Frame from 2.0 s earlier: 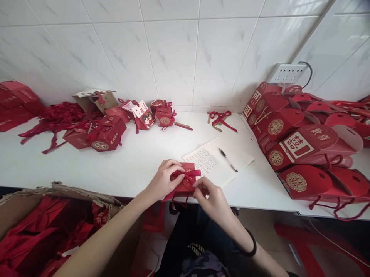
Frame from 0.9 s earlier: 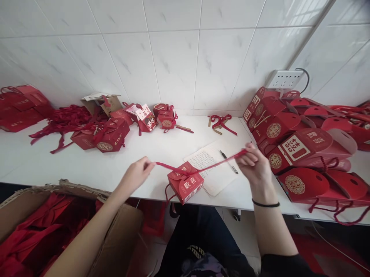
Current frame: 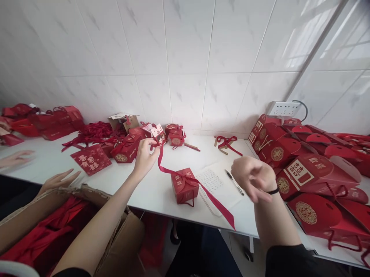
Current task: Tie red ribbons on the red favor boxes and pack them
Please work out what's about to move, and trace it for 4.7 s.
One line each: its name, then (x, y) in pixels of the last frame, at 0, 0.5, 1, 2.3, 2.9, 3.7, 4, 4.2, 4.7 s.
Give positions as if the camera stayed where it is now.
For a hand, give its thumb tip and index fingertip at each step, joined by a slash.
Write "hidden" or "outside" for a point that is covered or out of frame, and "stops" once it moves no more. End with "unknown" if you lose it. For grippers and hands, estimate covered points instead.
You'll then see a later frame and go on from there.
small red favor box: (184, 186) (187, 194) (187, 195) (186, 198) stops
red satin ribbon: (186, 179) (187, 188) (187, 190) (186, 163) (186, 190) (188, 193) stops
left hand: (160, 148)/(159, 147) (182, 194)/(174, 195) (180, 194)/(171, 203) (174, 151)/(182, 155) (156, 146)/(149, 165) (180, 196)/(172, 200) (179, 198)/(172, 204) (178, 199)/(169, 203) (179, 193)/(172, 200)
right hand: (242, 183)/(239, 194) (198, 185)/(199, 187) (196, 190)/(205, 199) (204, 150)/(190, 157) (222, 156)/(227, 179) (198, 192)/(205, 198) (199, 195)/(205, 198) (199, 194)/(204, 198) (199, 190)/(202, 197)

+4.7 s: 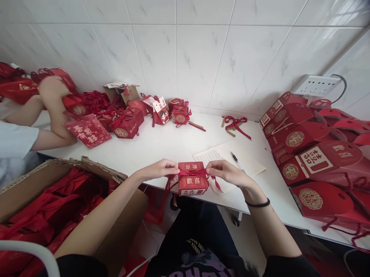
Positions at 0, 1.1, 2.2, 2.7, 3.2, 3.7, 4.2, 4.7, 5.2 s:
red satin ribbon: (192, 172) (185, 166) (185, 167) stops
left hand: (183, 172)/(175, 178) (180, 168)/(180, 172) (185, 160)/(185, 162) (182, 169)/(186, 169) (185, 165)/(185, 169) (187, 169)/(186, 168) (189, 165)/(187, 169) (187, 164)/(184, 168) (185, 166)/(184, 170)
right hand: (205, 170)/(207, 177) (191, 167)/(187, 165) (189, 168)/(195, 167) (189, 167)/(194, 168) (190, 167)/(193, 167) (190, 166)/(191, 167) (191, 166)/(191, 168) (194, 167)/(193, 167) (196, 169)/(190, 172)

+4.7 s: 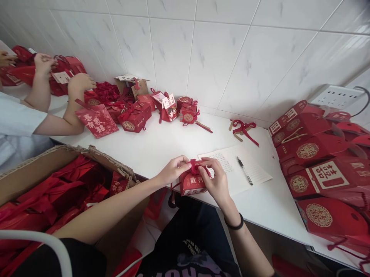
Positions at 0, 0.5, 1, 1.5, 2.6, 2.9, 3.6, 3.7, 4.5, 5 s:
left hand: (194, 165)/(190, 168) (191, 167)/(189, 170) (187, 176)/(183, 180) (189, 171)/(183, 180) (187, 174)/(181, 179) (187, 174)/(182, 179) (186, 172)/(180, 178) (186, 172)/(179, 179) (185, 175)/(180, 179) (186, 163)/(183, 165)
right hand: (201, 168)/(199, 168) (202, 170)/(196, 173) (209, 167)/(204, 174) (198, 174)/(207, 184) (205, 168)/(208, 178) (206, 168)/(209, 177) (209, 169)/(211, 178) (209, 170)/(212, 179) (210, 170)/(209, 177) (210, 159)/(210, 165)

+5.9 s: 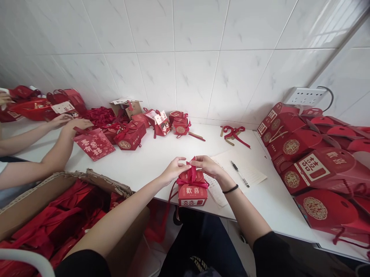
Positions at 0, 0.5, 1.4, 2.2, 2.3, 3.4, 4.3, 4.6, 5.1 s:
small red favor box: (193, 190) (194, 191) (194, 190) (195, 188) (196, 189) (196, 186) (193, 180) (196, 184) (195, 184)
left hand: (192, 165)/(187, 160) (187, 183)/(188, 183) (190, 184)/(192, 185) (192, 181)/(188, 183) (191, 181)/(187, 182) (195, 190)/(183, 173) (182, 177)/(188, 167) (194, 181)/(196, 176) (193, 180)/(194, 180)
right hand: (188, 163)/(192, 165) (189, 164)/(189, 160) (188, 163)/(188, 159) (202, 184)/(211, 192) (203, 183)/(211, 192) (213, 172)/(208, 171) (187, 195)/(192, 206) (189, 209)/(193, 223) (205, 193)/(210, 206)

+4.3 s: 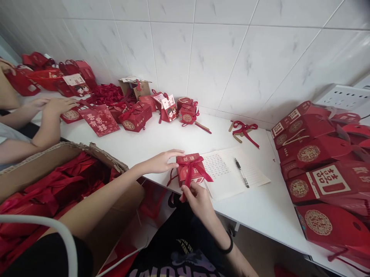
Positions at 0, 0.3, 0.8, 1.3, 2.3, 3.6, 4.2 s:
left hand: (179, 165)/(187, 157) (191, 171)/(193, 167) (190, 170)/(191, 170) (191, 170)/(191, 169) (184, 161)/(178, 165) (186, 166)/(185, 158) (183, 166)/(182, 163)
right hand: (181, 184)/(184, 195) (180, 197)/(182, 210) (200, 185)/(202, 198) (204, 194)/(210, 207) (202, 167)/(204, 176) stops

